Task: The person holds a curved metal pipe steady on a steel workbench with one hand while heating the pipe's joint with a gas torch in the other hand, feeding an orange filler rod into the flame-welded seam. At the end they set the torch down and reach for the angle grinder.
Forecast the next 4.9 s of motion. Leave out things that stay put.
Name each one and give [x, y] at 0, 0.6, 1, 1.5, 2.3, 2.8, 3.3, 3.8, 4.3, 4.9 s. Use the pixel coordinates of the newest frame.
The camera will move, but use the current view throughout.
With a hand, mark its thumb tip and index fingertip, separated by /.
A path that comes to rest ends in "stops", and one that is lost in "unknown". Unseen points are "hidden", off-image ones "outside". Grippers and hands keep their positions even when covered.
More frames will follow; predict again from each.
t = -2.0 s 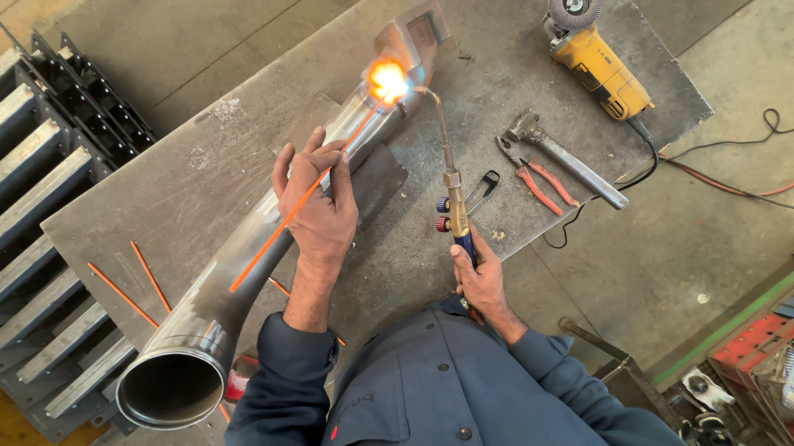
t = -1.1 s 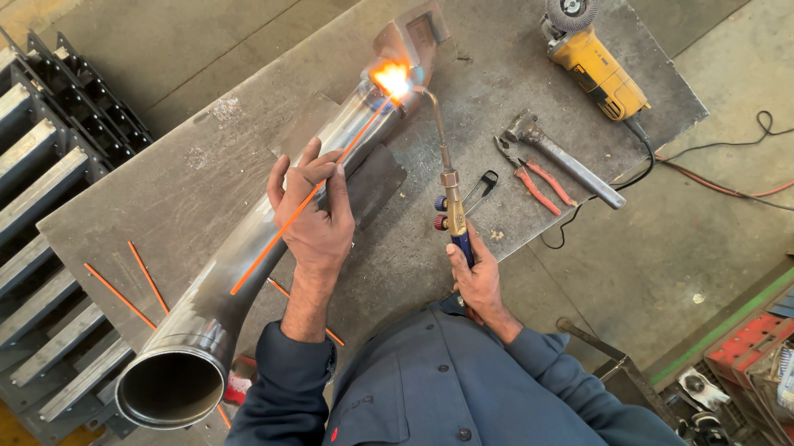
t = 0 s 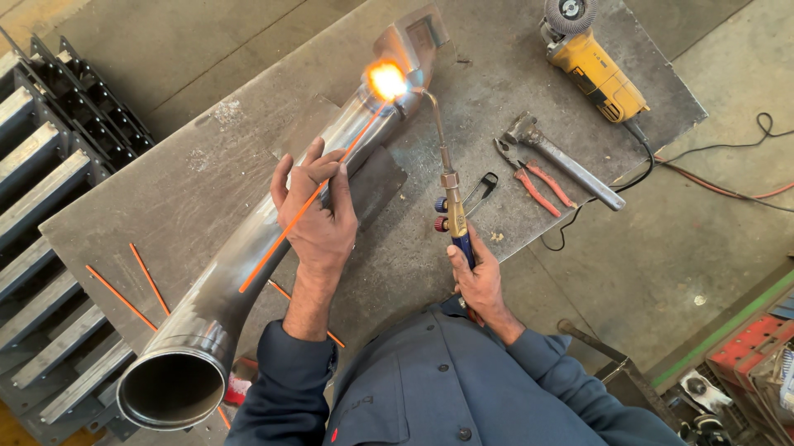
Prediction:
brass gas torch with blue handle: [454, 201] [453, 194] [447, 193] [446, 193] [448, 193] [444, 191] [445, 190] [447, 181] [461, 175] [456, 180]
orange filler rod: [310, 199] [304, 191] [301, 192] [302, 187] [302, 186] [301, 183] [304, 180] [287, 181] [279, 173] [282, 170]
left hand: [337, 168]/[335, 172] [326, 164]/[324, 168] [326, 163]/[324, 167] [326, 159]/[324, 163] [328, 156]/[326, 158] [324, 157]/[322, 160] [326, 154]/[324, 156] [309, 155]/[305, 155] [300, 155]/[293, 154] [306, 150]/[301, 149]
right hand: [447, 246]/[461, 215] [448, 241]/[460, 210] [444, 239]/[456, 208] [444, 240]/[455, 209] [444, 239]/[458, 208] [442, 237]/[454, 206] [443, 236]/[454, 205] [447, 231]/[459, 197] [463, 230]/[478, 191] [459, 233]/[474, 195]

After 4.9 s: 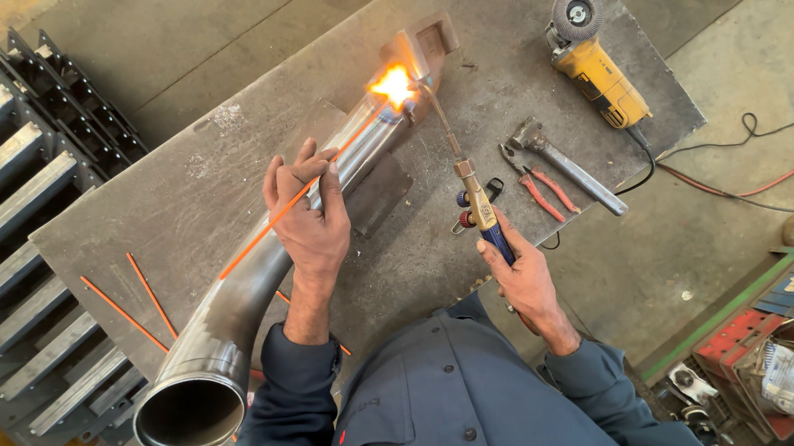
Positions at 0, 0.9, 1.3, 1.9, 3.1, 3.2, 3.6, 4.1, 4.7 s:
brass gas torch with blue handle: [474, 193] [474, 195] [472, 193] [465, 187] [464, 185] stops
orange filler rod: [304, 190] [306, 190] [305, 187] [284, 191] [291, 185] [292, 183] [292, 180] [293, 177] [285, 180]
left hand: [328, 168]/[324, 168] [331, 166]/[327, 168] [331, 163]/[328, 164] [309, 165]/[305, 165] [317, 160]/[311, 160] [317, 158]/[311, 160] [318, 154]/[312, 156] [318, 154]/[312, 153] [311, 153]/[307, 153]
right hand: [478, 247]/[491, 208] [479, 248]/[490, 208] [477, 247]/[489, 207] [469, 242]/[483, 200] [468, 240]/[482, 201] stops

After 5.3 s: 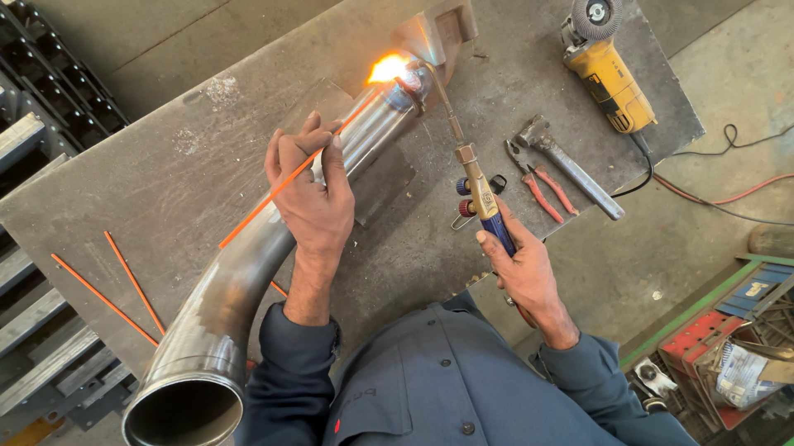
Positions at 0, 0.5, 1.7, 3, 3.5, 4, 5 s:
brass gas torch with blue handle: [476, 180] [477, 178] [483, 190] [481, 185] [482, 186] [485, 183] [488, 197]
orange filler rod: [300, 168] [302, 165] [316, 171] [312, 172] [313, 173] [317, 166] [323, 177]
left hand: [333, 141]/[328, 140] [336, 137]/[331, 134] [336, 155]/[334, 155] [325, 159]/[321, 158] [331, 155]/[326, 155] [334, 154]/[328, 152] [328, 171]/[329, 172]
right hand: [477, 238]/[492, 196] [478, 237]/[493, 195] [486, 248]/[499, 208] [485, 243]/[498, 203] [483, 243]/[499, 204] [487, 241]/[499, 202] [488, 252]/[499, 214]

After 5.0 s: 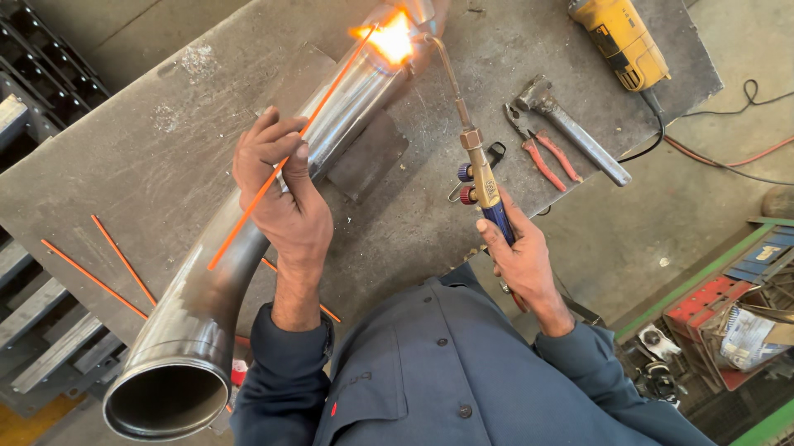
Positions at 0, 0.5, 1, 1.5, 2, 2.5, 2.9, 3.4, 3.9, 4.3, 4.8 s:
orange filler rod: [292, 149] [291, 157] [291, 163] [300, 172] [314, 176] [317, 171] [320, 167] [325, 166] stops
left hand: [297, 142]/[298, 143] [299, 148]/[297, 147] [301, 159]/[296, 155] [306, 166]/[304, 168] [323, 165]/[319, 169] [325, 162]/[321, 166] [330, 159]/[327, 164] [334, 158]/[329, 164] [327, 161]/[321, 167] [334, 160]/[328, 164] [339, 154]/[336, 158]

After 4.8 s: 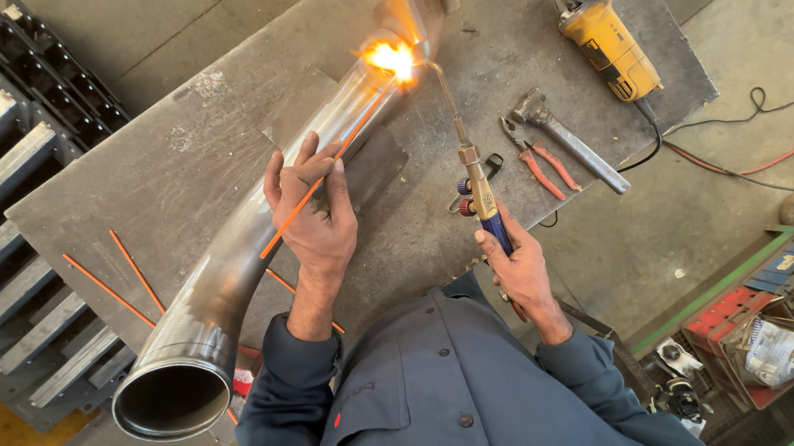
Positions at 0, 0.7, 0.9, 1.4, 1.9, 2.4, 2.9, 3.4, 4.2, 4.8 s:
orange filler rod: [324, 173] [321, 168] [307, 163] [318, 162] [320, 165] [312, 161] [310, 165] [315, 159] [301, 158] [315, 158]
left hand: [333, 164]/[330, 167] [323, 171]/[318, 174] [304, 168]/[302, 169] [317, 166]/[312, 169] [320, 167]/[316, 170] [312, 168]/[305, 171] [312, 165]/[308, 170] [317, 159]/[312, 164] [302, 164]/[295, 165] [314, 164]/[309, 167]

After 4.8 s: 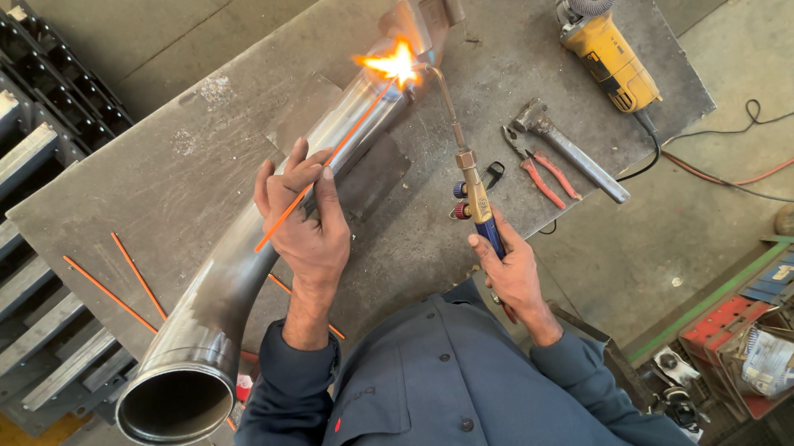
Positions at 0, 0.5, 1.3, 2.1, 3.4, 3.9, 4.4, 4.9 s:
brass gas torch with blue handle: [474, 185] [473, 181] [468, 179] hidden [495, 183] [554, 128] [609, 111] [554, 145]
orange filler rod: [324, 166] [320, 168] [309, 166] [318, 158] [341, 296] [420, 284] [489, 288] [428, 308]
left hand: [322, 172]/[318, 175] [323, 165]/[319, 170] [311, 166]/[304, 167] [319, 159]/[315, 162] [340, 303]/[337, 296] [427, 282]/[426, 266] [496, 288]/[494, 279] [435, 305]/[434, 290]

